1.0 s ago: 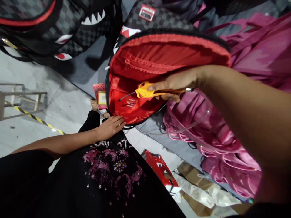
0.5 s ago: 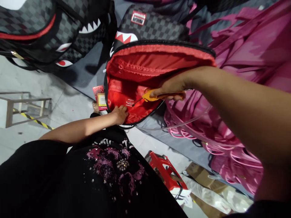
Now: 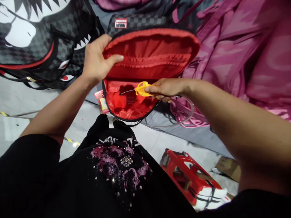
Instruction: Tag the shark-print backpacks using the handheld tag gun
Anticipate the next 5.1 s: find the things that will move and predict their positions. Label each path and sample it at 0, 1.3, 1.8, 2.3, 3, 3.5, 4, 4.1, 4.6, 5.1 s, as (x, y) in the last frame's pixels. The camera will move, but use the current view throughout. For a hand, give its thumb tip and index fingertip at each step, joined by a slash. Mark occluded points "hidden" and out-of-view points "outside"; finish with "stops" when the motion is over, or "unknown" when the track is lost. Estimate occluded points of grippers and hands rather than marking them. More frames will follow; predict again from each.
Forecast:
black checkered shark backpack with red lining: (141, 68) (129, 49) (138, 51) (135, 52) (132, 41) (123, 35) (129, 38) (131, 41) (132, 50) (125, 46)
yellow handheld tag gun: (144, 90) (149, 107) (121, 79) (114, 79) (133, 75) (145, 72) (157, 68) (158, 67) (157, 67) (141, 67)
left hand: (125, 61)/(113, 53) (115, 32)/(116, 35) (124, 44)/(124, 47) (122, 38)/(124, 41) (116, 30)/(120, 38) (117, 33)/(116, 44) (116, 29)/(109, 40) (117, 30)/(109, 39) (116, 34)/(111, 45) (112, 29)/(109, 42)
right hand: (142, 90)/(151, 98) (145, 105)/(144, 110) (123, 69)/(120, 74) (117, 73)/(117, 81) (131, 73)/(134, 76) (152, 71)/(158, 73) (150, 64)/(161, 70) (152, 68)/(163, 73) (152, 65)/(165, 70) (141, 65)/(148, 69)

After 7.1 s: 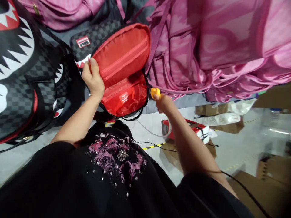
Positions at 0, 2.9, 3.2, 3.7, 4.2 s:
black checkered shark backpack with red lining: (116, 71) (122, 79) (120, 80) (118, 78) (118, 71)
yellow handheld tag gun: (155, 93) (143, 91) (135, 96) (137, 92) (130, 94)
left hand: (91, 61)/(96, 72) (133, 89)/(129, 88) (127, 92)/(127, 64) (131, 91)/(122, 71) (121, 90)/(123, 70)
right hand: (149, 96)/(150, 100) (142, 94)/(142, 92) (140, 100)/(141, 96) (135, 95)/(136, 96) (131, 94)/(126, 101)

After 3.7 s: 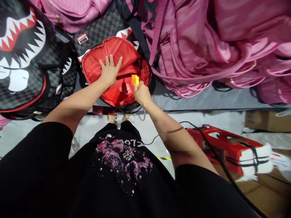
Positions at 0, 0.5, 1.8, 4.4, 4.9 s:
black checkered shark backpack with red lining: (115, 65) (114, 58) (112, 58) (118, 61) (115, 61)
yellow handheld tag gun: (135, 81) (129, 84) (124, 83) hidden (147, 77)
left hand: (127, 79)/(120, 58) (118, 78)/(120, 57) (123, 79)/(126, 55) (113, 72)/(124, 59) (115, 73)/(124, 57)
right hand: (133, 84)/(135, 86) (130, 84)/(124, 91) (121, 89)/(125, 89) (113, 77)/(115, 83) (143, 84)/(147, 86)

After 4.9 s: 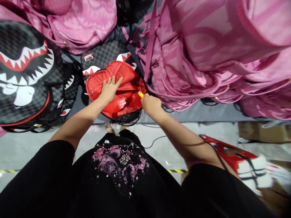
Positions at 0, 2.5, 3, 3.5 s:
yellow handheld tag gun: (141, 95) hidden (136, 96) (132, 94)
left hand: (112, 91)/(121, 79) (123, 120)/(125, 118) (121, 125)/(123, 127) (117, 116)/(118, 103)

